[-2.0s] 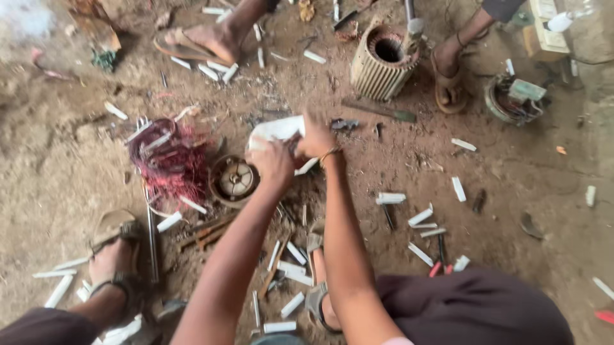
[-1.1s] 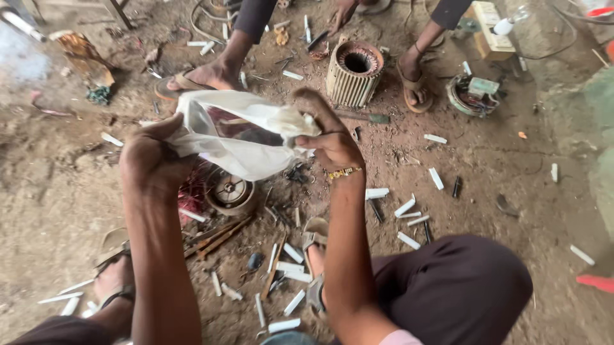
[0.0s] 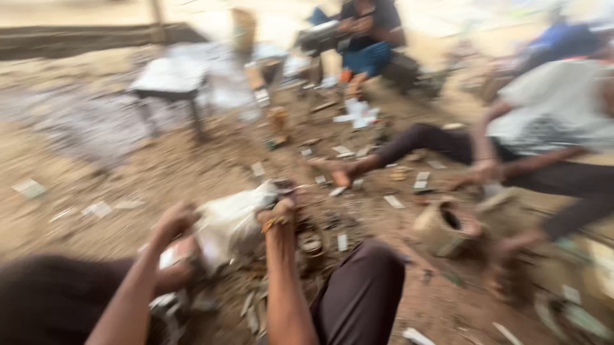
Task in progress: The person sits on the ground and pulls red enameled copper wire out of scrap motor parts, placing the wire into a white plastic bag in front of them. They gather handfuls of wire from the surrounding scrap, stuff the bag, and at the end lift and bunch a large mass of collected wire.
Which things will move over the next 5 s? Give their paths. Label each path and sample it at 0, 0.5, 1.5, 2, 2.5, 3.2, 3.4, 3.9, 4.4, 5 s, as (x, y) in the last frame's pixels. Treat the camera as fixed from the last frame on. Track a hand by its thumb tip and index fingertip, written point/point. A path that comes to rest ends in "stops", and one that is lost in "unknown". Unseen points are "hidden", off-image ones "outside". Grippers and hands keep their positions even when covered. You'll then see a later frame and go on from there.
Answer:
white plastic bag: (233, 226) (193, 204) (171, 231) (180, 235) (179, 231) (177, 232) (176, 235) (173, 228) (176, 229) (178, 225)
left hand: (217, 209)/(213, 204) (167, 164)/(171, 163) (159, 228)/(129, 223) (162, 222)/(160, 226) (143, 217)/(152, 219) (161, 228)/(155, 222) (167, 233)/(150, 220) (154, 222)/(150, 214) (161, 233)/(152, 219) (153, 224)/(143, 212)
right hand: (268, 185)/(261, 179) (231, 189)/(219, 185) (194, 209)/(203, 205) (198, 215)/(201, 220) (201, 210)/(193, 212) (196, 218)/(196, 207) (191, 229)/(190, 222) (159, 237)/(160, 223) (172, 234)/(162, 238) (173, 244)/(163, 243)

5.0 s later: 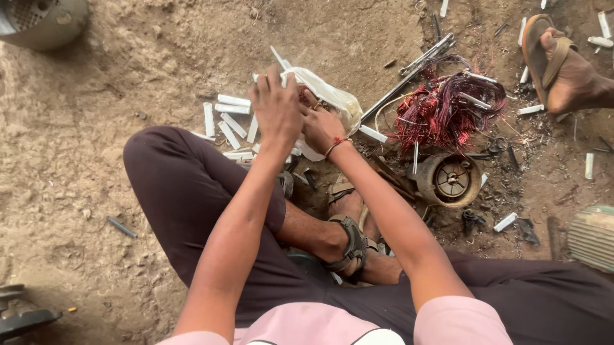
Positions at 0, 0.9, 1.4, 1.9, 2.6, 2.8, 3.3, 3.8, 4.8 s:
white plastic bag: (321, 107) (304, 110) (297, 111) (286, 111) (300, 111) (299, 113) (299, 111) (301, 112) (310, 117)
dark maroon wire bundle: (472, 96) (472, 96) (472, 96) (472, 96) (455, 96) (461, 98) (501, 105) (560, 111) (427, 116)
left hand: (293, 98)/(287, 77) (307, 128)/(305, 98) (337, 138)/(334, 104) (334, 151)/(326, 116) (341, 158)/(330, 109) (342, 158)/(330, 108) (340, 157)/(327, 108) (341, 153)/(328, 109) (284, 105)/(271, 97)
right hand: (305, 125)/(293, 113) (326, 115)/(326, 102) (344, 108)/(343, 95) (328, 112)/(330, 98) (430, 120)/(480, 79) (441, 118)/(489, 82) (490, 115)/(522, 101) (555, 117)/(574, 95) (442, 147)/(448, 127)

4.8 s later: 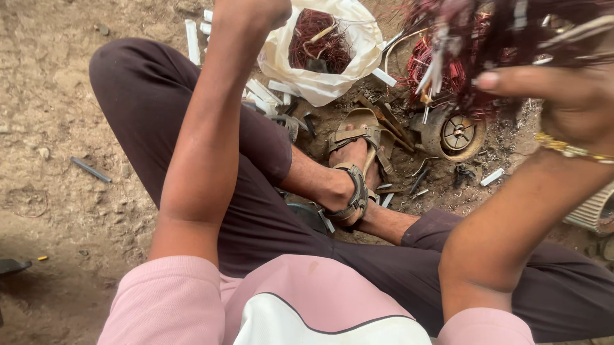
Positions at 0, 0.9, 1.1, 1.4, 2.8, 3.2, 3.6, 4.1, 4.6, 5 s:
white plastic bag: (321, 48) (306, 64) (321, 54) (332, 38) (326, 49) (331, 39) (322, 47) (316, 41) (314, 45) (313, 46)
dark maroon wire bundle: (499, 43) (314, 42) (304, 42) (299, 27) (311, 33) stops
left hand: (292, 29)/(275, 17) (298, 35)/(280, 35) (285, 6)/(277, 13) outside/(279, 3) (300, 16)/(282, 14) (279, 6)/(265, 19) outside/(282, 8) outside/(262, 1) outside/(261, 3) outside/(254, 8)
right hand: (497, 87)/(510, 62) (317, 64)/(320, 27) (310, 65)/(309, 17) (302, 58)/(294, 19) (352, 51)/(361, 61) (305, 48)/(296, 40) (335, 32)/(312, 10) (341, 83)/(331, 77) (322, 64)/(333, 83) (309, 80)/(313, 84)

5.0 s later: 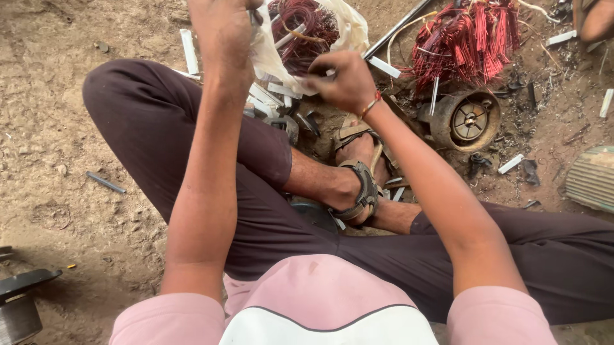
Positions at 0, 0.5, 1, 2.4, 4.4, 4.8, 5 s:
white plastic bag: (307, 43) (307, 44) (318, 51) (303, 76) (324, 52) (334, 66) (309, 59)
dark maroon wire bundle: (300, 32) (300, 32) (300, 32) (300, 32) hidden hidden (302, 45)
left hand: outside/(241, 12) outside/(244, 14) (262, 16)/(261, 21) (270, 112)/(300, 76) (304, 70)/(305, 61) (316, 43)/(315, 50) (332, 77)/(324, 57)
right hand: (307, 78)/(311, 81) (314, 74)/(325, 79) (297, 87)/(301, 75) (310, 71)/(307, 65) (312, 73)/(315, 78) (358, 36)/(367, 28) (356, 57)/(373, 50)

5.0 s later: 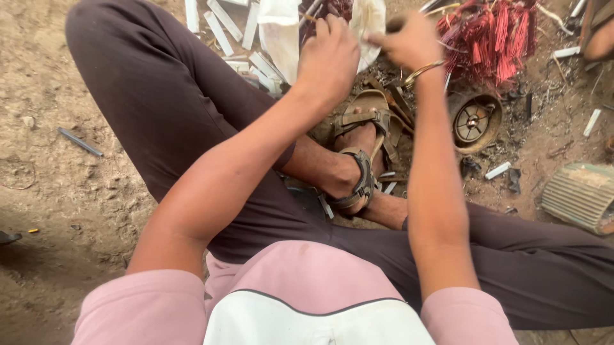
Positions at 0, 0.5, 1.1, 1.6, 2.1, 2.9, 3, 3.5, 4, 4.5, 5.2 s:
white plastic bag: (321, 34) (325, 31) (330, 4) (327, 15) (340, 12) (334, 27) (325, 25) (330, 39) (328, 40) (328, 41) (325, 50)
dark maroon wire bundle: (319, 14) (331, 27) (339, 9) hidden hidden hidden hidden hidden hidden hidden hidden
bright red wire bundle: (494, 38) (494, 38) (494, 38) (494, 38) (494, 38) (494, 38) (494, 38) (482, 43) (512, 39) outside (398, 63)
left hand: (344, 56)/(339, 33) (347, 56)/outside (342, 35)/outside (270, 3)/outside outside outside outside (309, 3)/outside outside outside outside
right hand: (370, 39)/(387, 35) (383, 36)/(379, 26) (410, 5)/outside (302, 11)/(316, 6) (326, 13)/outside (275, 8)/outside (299, 46)/(292, 34) (445, 57)/(515, 12) (507, 41)/(520, 31) outside (449, 60)/(417, 23)

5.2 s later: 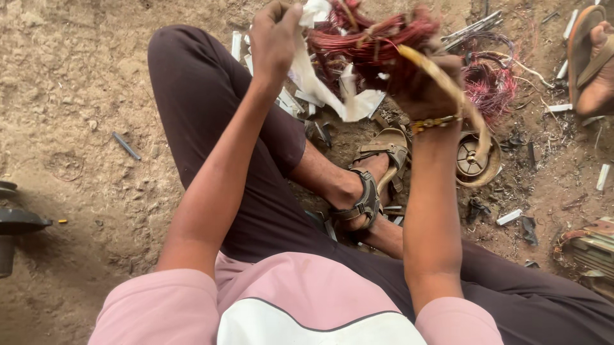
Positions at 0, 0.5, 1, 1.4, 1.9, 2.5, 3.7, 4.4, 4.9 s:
white plastic bag: (334, 72) (349, 67) (349, 70) (345, 81) (354, 78) (333, 75) (339, 71) (329, 83) (329, 76)
bright red wire bundle: (379, 48) (368, 68) (331, 53) (340, 58) (350, 65) (348, 78) hidden (347, 80) (337, 72)
left hand: (296, 6)/(300, 27) (313, 18)/(316, 27) (327, 38)/(323, 40) (334, 51)/(329, 48) (326, 47)/(330, 48) (339, 118)/(347, 86) (338, 31)/(344, 24) (342, 35)/(348, 29) (334, 42)/(343, 36)
right hand: (425, 60)/(398, 32) (379, 68)/(371, 59) (316, 66)/(321, 48) (332, 62)/(337, 53) (395, 93)/(389, 85) (380, 141)/(379, 139) (324, 83)/(329, 53) (305, 95)/(313, 83) (286, 79)/(294, 54)

